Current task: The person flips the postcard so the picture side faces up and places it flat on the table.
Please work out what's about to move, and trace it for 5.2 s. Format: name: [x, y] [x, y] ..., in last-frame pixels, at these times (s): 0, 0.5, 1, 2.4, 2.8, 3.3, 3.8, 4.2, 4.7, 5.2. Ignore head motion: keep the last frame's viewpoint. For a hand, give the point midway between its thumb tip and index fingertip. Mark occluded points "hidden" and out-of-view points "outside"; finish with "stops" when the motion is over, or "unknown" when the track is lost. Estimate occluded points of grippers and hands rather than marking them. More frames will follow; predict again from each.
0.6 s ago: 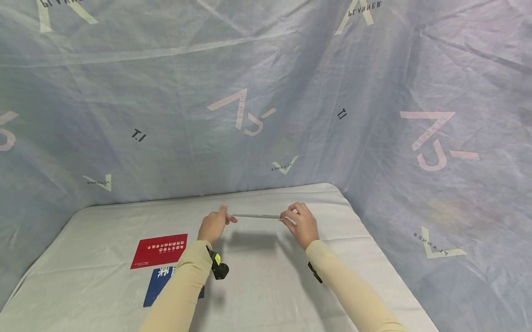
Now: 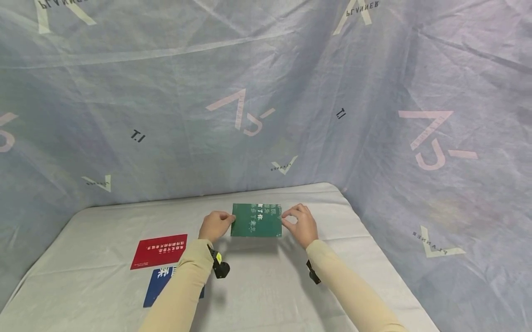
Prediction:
green postcard with white text: [256, 220] [256, 219] [255, 220] [236, 222] [231, 224] [225, 227] [221, 233] [218, 236] [216, 239] [215, 242]
left hand: [234, 219] [234, 219] [233, 220] [213, 226] [207, 229] [202, 233] [197, 239] [194, 242] [193, 246] [191, 249]
right hand: [282, 219] [281, 218] [277, 220] [259, 221] [253, 223] [248, 227] [243, 233] [241, 235] [239, 237] [238, 240]

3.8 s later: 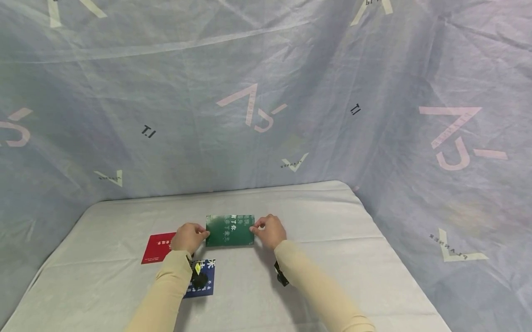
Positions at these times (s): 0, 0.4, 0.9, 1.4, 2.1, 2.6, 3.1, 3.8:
green postcard with white text: [230, 231] [227, 233] [226, 237] [225, 240] stops
left hand: [206, 236] [203, 240] [203, 243] [200, 246] [199, 246] stops

